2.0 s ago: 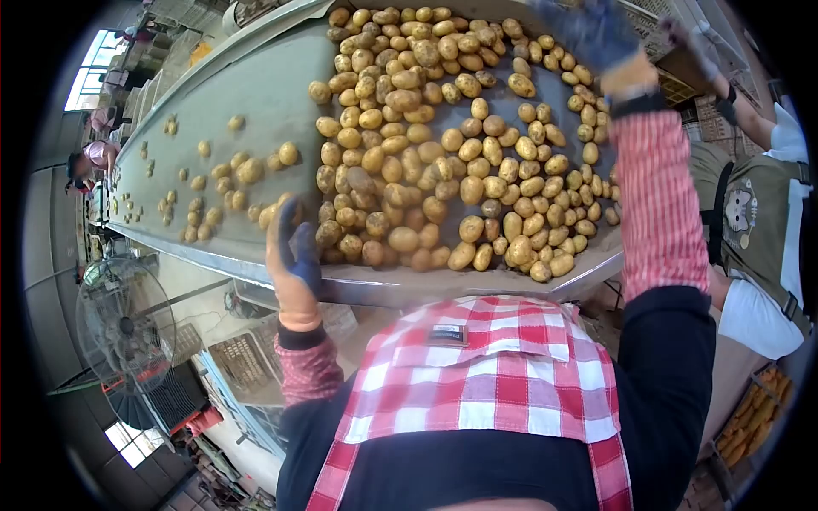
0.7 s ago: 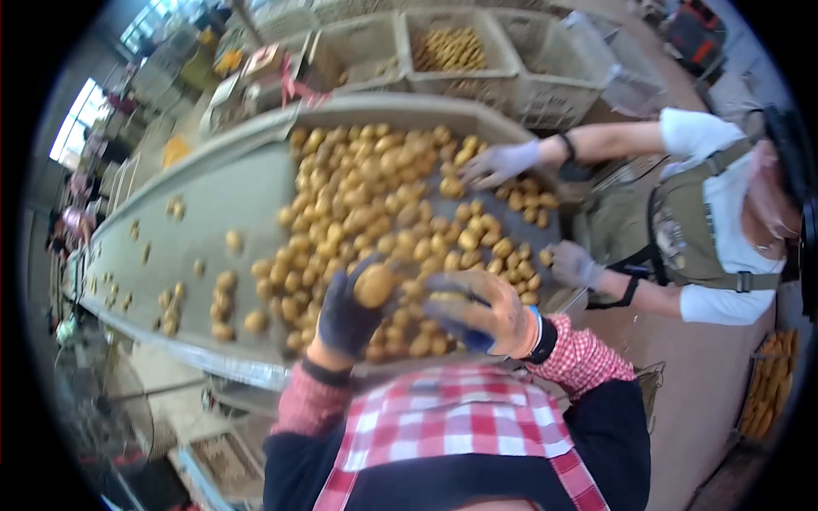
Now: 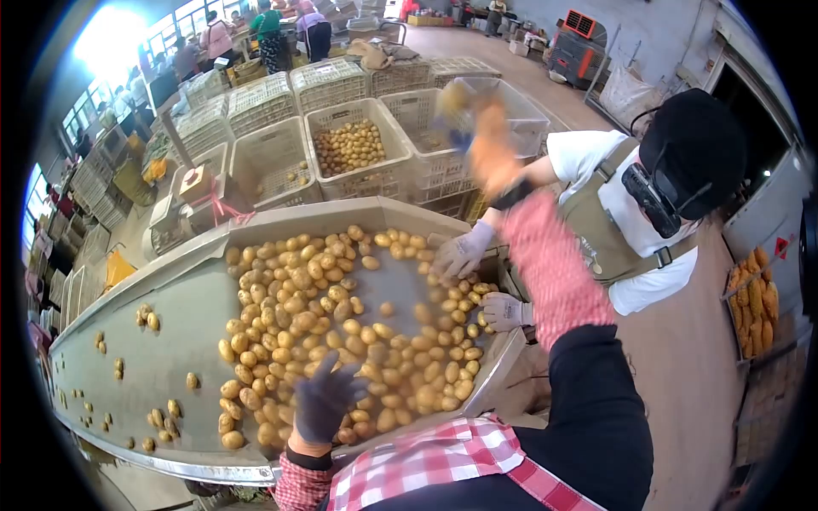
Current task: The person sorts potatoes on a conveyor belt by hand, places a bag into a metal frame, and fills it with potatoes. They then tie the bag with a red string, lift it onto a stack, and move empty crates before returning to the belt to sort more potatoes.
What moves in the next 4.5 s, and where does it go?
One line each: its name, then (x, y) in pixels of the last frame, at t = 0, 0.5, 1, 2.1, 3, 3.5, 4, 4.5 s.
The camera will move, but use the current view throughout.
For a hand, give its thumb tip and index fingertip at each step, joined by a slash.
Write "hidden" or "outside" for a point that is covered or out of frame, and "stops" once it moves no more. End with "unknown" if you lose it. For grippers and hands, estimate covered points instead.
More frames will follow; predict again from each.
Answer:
small yellow potato: hidden hidden hidden hidden (393, 369) (372, 393) hidden hidden
left hand: (294, 378)/(336, 354) (294, 430)/(297, 401) (305, 373)/(330, 341) (240, 394)/(230, 379) (273, 330)/(284, 306) (275, 270)/(268, 248) (305, 386)/(303, 358) (276, 395)/(270, 366)
right hand: (439, 142)/(447, 109) (428, 337)/(419, 322) (440, 372)/(433, 361) (350, 228)/(328, 215) (393, 356)/(379, 363) (377, 373)/(359, 379) (314, 218)/(310, 216) (320, 285)/(305, 274)

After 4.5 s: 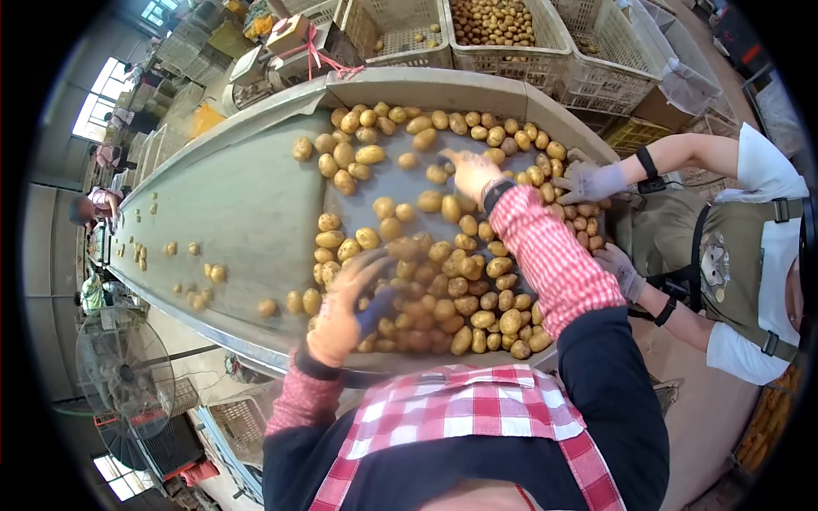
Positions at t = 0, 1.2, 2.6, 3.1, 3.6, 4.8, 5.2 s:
left hand: (388, 290)/(391, 258) (320, 280)/(321, 260) (403, 338)/(442, 336) (334, 184)/(346, 143) (238, 295)/(228, 268) (213, 300)/(222, 275) (224, 296)/(234, 272)
right hand: (459, 171)/(444, 153) (498, 179)/(494, 168) (575, 191)/(578, 147) (509, 335)/(503, 315) (428, 285)/(412, 277) (443, 230)/(424, 216) (415, 286)/(398, 263)

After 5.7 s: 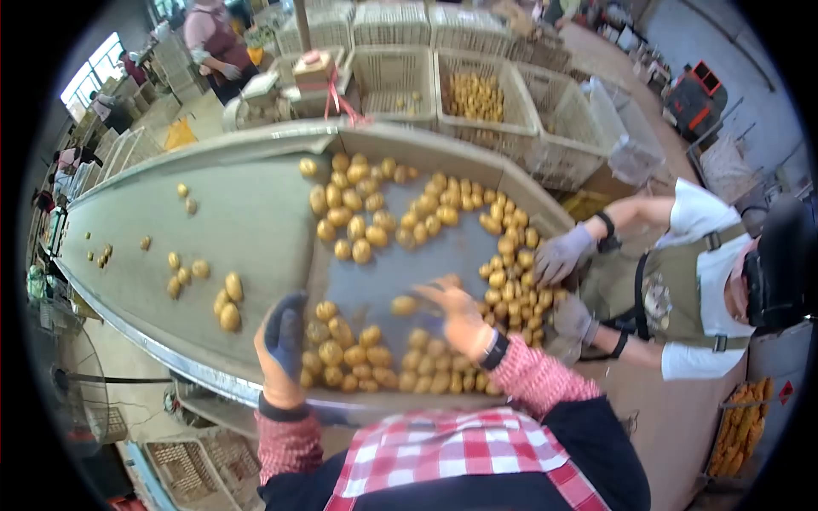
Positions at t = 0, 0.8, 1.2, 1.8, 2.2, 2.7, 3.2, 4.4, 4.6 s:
left hand: (291, 311)/(298, 299) (270, 308)/(278, 294) (257, 310)/(261, 290) (230, 319)/(231, 297) (231, 315)/(233, 294) (241, 309)/(242, 288) (245, 307)/(248, 287) (245, 301)/(252, 282) (249, 299)/(256, 280)
right hand: (418, 316)/(417, 290) (454, 243)/(435, 206) (370, 345)/(342, 335) (443, 348)/(413, 337) (468, 331)/(463, 309) (498, 387)/(489, 375) (490, 354)/(473, 338) (497, 300)/(478, 288) (467, 382)/(442, 381)

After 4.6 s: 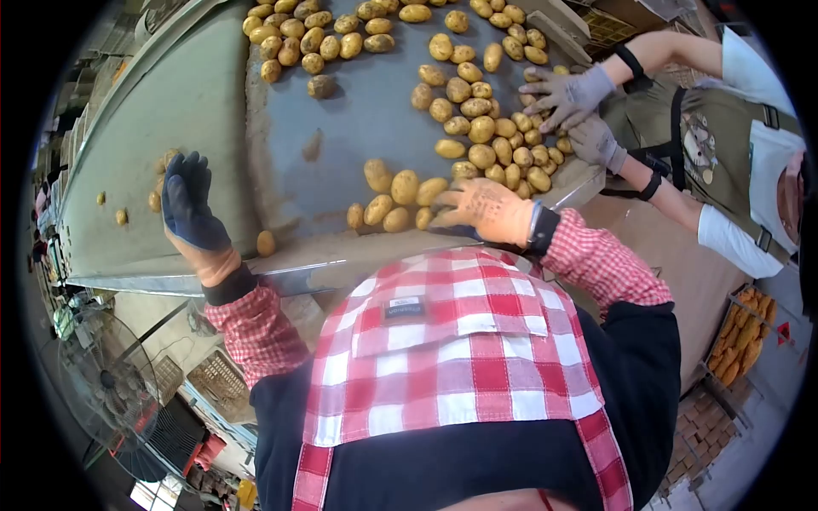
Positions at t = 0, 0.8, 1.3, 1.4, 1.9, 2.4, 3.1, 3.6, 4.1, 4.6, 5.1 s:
gray-green woven sack of potatoes: hidden hidden hidden hidden (584, 182) (546, 315) (522, 327) (531, 337) (525, 324) (526, 324) (523, 336)
metal bag-holding frame: hidden hidden hidden hidden (607, 181) (575, 296) (529, 300) (520, 305) (508, 323) (505, 374) (505, 374)
left hand: (169, 186)/(178, 159) (195, 155)/(202, 140) (570, 324)/(578, 302) (580, 274)/(583, 252) (576, 220)/(570, 220) (541, 367)/(538, 366) (504, 346)/(499, 343) (508, 378)/(507, 367) (504, 351)/(503, 349) (517, 362)/(516, 360) (505, 377)/(506, 373)
right hand: (468, 213)/(434, 213) (538, 180)/(537, 141) (592, 245)/(593, 231) (606, 201)/(605, 183) (583, 219)/(579, 220) (550, 362)/(551, 362) (587, 353)/(584, 343) (598, 327)/(601, 326) (558, 267)/(556, 256) (563, 311)/(567, 308) (576, 318)/(579, 311)

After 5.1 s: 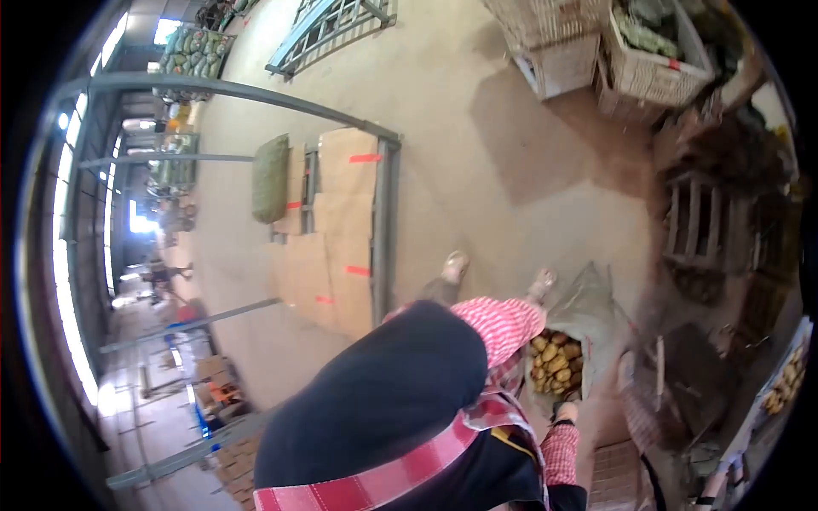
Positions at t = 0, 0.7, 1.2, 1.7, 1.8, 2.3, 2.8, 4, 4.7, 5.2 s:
gray-green woven sack of potatoes: (567, 345) (403, 179) (356, 57) (328, 6) (318, 10) (254, 71) (248, 135) (208, 135) (207, 145) (207, 143)
red string: hidden hidden hidden hidden hidden (260, 93) (258, 139) (210, 131) (211, 135) (240, 142)
left hand: (538, 322)/(536, 321) (333, 207)/(347, 200) (338, 110)/(343, 114) (299, 38)/(303, 39) (291, 41)/(296, 43) (262, 80)/(261, 87) (256, 130)/(263, 132) (197, 131)/(201, 129) (216, 136)/(219, 137) (243, 192)/(245, 195)
right hand: (556, 405)/(558, 407) (497, 243)/(511, 248) (383, 40)/(403, 36) outside outside (263, 29)/(267, 32) (243, 123)/(247, 125) (221, 119)/(225, 122) (202, 142)/(203, 140) (232, 109)/(238, 109)

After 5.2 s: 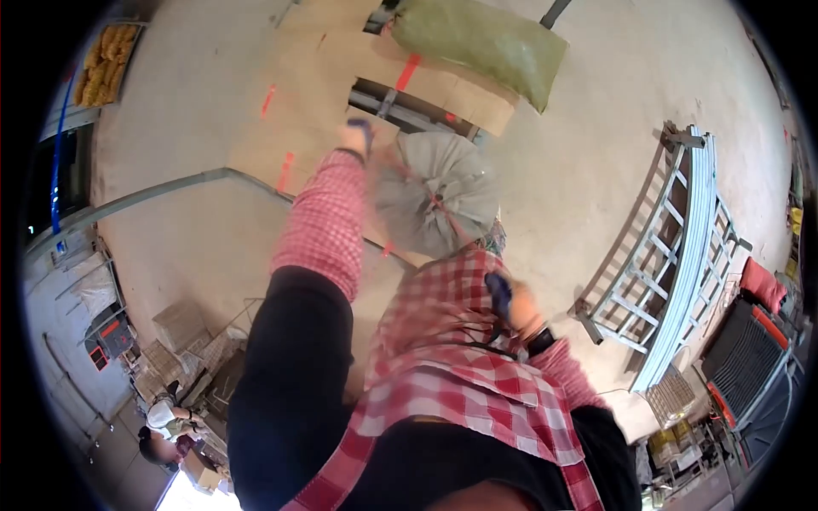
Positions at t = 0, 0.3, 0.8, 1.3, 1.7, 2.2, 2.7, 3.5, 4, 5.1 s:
gray-green woven sack of potatoes: (436, 194) (436, 194) (421, 195) (434, 205) (432, 191) (422, 191) (429, 199) (417, 201) (435, 208) (432, 215)
red string: (437, 204) (437, 218) (436, 242) (432, 238) (419, 238) (433, 224) (433, 232) (431, 225) (442, 233) (438, 237)
left hand: (369, 121)/(368, 117) (377, 125)/(391, 122) (432, 231)/(438, 221) (443, 235)/(446, 237) (429, 222)/(430, 223) (431, 225)/(432, 215) (441, 229)/(446, 224) (428, 238)/(427, 231) (412, 229)/(415, 228) (432, 223)/(442, 225)
right hand: (483, 275)/(483, 273) (505, 271)/(501, 271) (430, 208)/(436, 200) (462, 229)/(446, 219) (452, 225)/(437, 220) (450, 213)/(444, 203) (465, 221)/(452, 212) (443, 202)/(424, 192) (497, 242)/(493, 237) (439, 169)/(423, 156)

